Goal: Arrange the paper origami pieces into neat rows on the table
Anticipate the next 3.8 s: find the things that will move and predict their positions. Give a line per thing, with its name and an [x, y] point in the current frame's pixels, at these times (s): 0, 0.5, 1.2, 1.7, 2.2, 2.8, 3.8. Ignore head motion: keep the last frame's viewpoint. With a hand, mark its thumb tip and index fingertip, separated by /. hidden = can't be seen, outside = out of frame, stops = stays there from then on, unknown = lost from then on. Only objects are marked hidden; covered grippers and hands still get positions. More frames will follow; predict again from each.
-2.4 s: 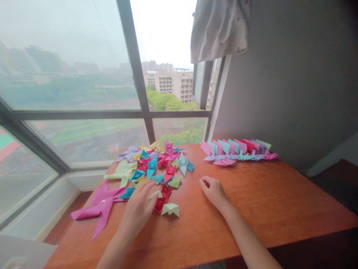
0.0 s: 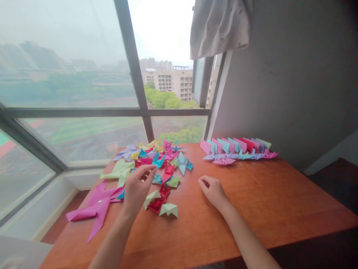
teal paper crane: [159, 161] [199, 186] [193, 186] [184, 183] [214, 168] [241, 164] [238, 159]
left hand: [156, 170]/[156, 169] [192, 195]/[193, 191] [187, 193]/[189, 185] [181, 190]/[182, 182] [183, 194]/[186, 185] [184, 198]/[190, 191] [184, 198]/[191, 192]
right hand: [200, 181]/[199, 185] [203, 179]/[200, 177] [204, 178]/[201, 174] [192, 194]/[191, 191] [220, 171]/[220, 173] [247, 166]/[248, 167] [241, 162]/[243, 163]

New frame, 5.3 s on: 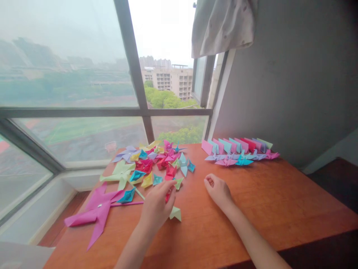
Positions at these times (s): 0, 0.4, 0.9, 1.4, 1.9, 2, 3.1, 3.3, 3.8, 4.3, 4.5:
teal paper crane: [177, 149] [177, 149] [184, 155] [192, 162] [203, 171] [205, 172] [204, 188] [204, 186] [199, 177] [201, 181] [202, 180]
left hand: [173, 190]/[177, 185] [165, 163]/[167, 160] [184, 149]/[181, 145] [186, 145]/[186, 141] [203, 193]/[213, 175] [203, 195]/[212, 178] [201, 193]/[199, 196] [200, 191]/[199, 200] [195, 185]/[196, 191] [198, 191]/[200, 194] [198, 192]/[201, 193]
right hand: [206, 180]/[206, 182] [207, 181]/[204, 182] [208, 180]/[204, 180] [207, 178]/[205, 179] [213, 174]/[210, 171] [211, 176]/[209, 173] [208, 184]/[207, 181] [209, 180]/[209, 177] [205, 188]/[205, 181] [203, 187]/[202, 184] [203, 187]/[202, 184]

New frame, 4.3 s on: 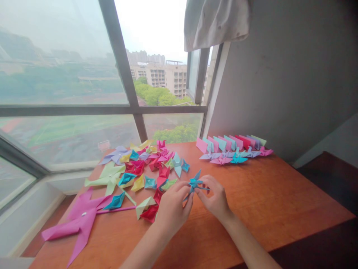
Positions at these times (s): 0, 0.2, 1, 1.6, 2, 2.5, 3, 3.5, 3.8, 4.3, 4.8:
teal paper crane: [195, 184] [195, 183] [197, 186] [196, 184] [191, 179] [232, 164] [254, 162] [249, 157] stops
left hand: [192, 194]/[194, 197] [192, 195]/[195, 196] [192, 191]/[193, 198] [192, 189]/[191, 196] [188, 186]/[187, 193] [193, 193]/[193, 201] [194, 195]/[194, 203] [193, 195]/[193, 203] [193, 196]/[193, 203] [190, 193]/[191, 199] [190, 192]/[190, 199]
right hand: [197, 189]/[196, 186] [197, 189]/[196, 186] [208, 179]/[206, 176] [213, 175]/[211, 175] [200, 188]/[198, 185] [235, 170]/[235, 172] [260, 166]/[260, 168] [252, 162]/[253, 163] [252, 162]/[253, 162] [237, 163]/[239, 160] [251, 167]/[252, 170]

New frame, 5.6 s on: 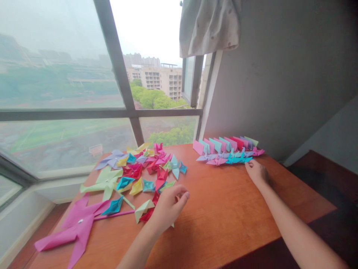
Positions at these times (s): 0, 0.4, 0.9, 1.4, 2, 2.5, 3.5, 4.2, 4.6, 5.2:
light green paper crane: [149, 152] [149, 152] [149, 152] [153, 151] [157, 151] [184, 171] [187, 187] [182, 181] [182, 179] [186, 179]
left hand: [189, 194]/[190, 200] [188, 194]/[189, 200] [166, 176]/[168, 178] [150, 150]/[150, 150] [153, 152]/[154, 145] [186, 193]/[195, 177] [183, 188]/[181, 194] [174, 182]/[175, 186] [177, 185]/[178, 186] [182, 188]/[184, 189]
right hand: [246, 164]/[246, 166] [242, 165]/[242, 167] [198, 171]/[198, 175] [199, 172]/[197, 175] [198, 171]/[197, 175] [193, 179]/[191, 173] [193, 182]/[191, 178] [195, 185]/[194, 182] [185, 187]/[186, 184] [187, 186]/[187, 184]

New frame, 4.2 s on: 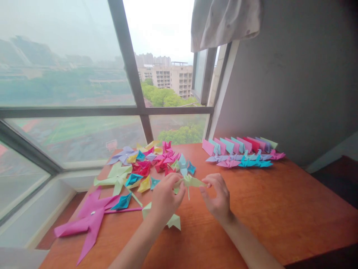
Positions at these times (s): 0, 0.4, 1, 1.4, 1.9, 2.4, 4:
light green paper crane: [190, 182] [190, 180] [195, 181] [195, 180] [192, 180] [197, 186] [288, 166]
left hand: [182, 183]/[183, 186] [185, 185]/[186, 187] [191, 189]/[192, 191] [191, 189]/[193, 190] [186, 184]/[187, 188] [193, 188]/[189, 195] [194, 188]/[193, 196]
right hand: [204, 187]/[204, 184] [194, 189]/[194, 185] [195, 187]/[196, 185] [195, 187]/[195, 184] [204, 182]/[200, 180] [205, 178]/[205, 176] [294, 172]/[295, 173]

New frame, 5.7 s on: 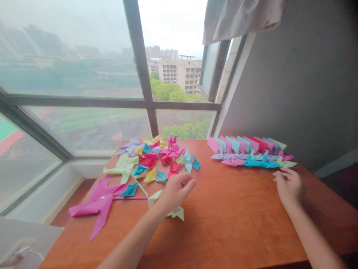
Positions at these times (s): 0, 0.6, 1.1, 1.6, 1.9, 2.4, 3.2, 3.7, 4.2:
pink paper crane: [175, 150] [175, 150] [175, 150] [178, 151] [178, 151] [184, 148] [191, 176] [190, 178] [190, 173]
left hand: [194, 181]/[195, 187] [187, 178]/[189, 180] [165, 160]/[167, 157] [177, 146]/[175, 146] [176, 145]/[175, 147] [178, 152]/[180, 152] [183, 176]/[185, 178] [185, 179]/[185, 184] [182, 175]/[180, 182]
right hand: [272, 172]/[274, 168] [204, 169]/[202, 169] [203, 169]/[201, 170] [203, 169]/[200, 169] [203, 169]/[200, 169] [203, 166]/[199, 169] [197, 174]/[196, 171] [195, 178]/[194, 175] [203, 171]/[202, 168]

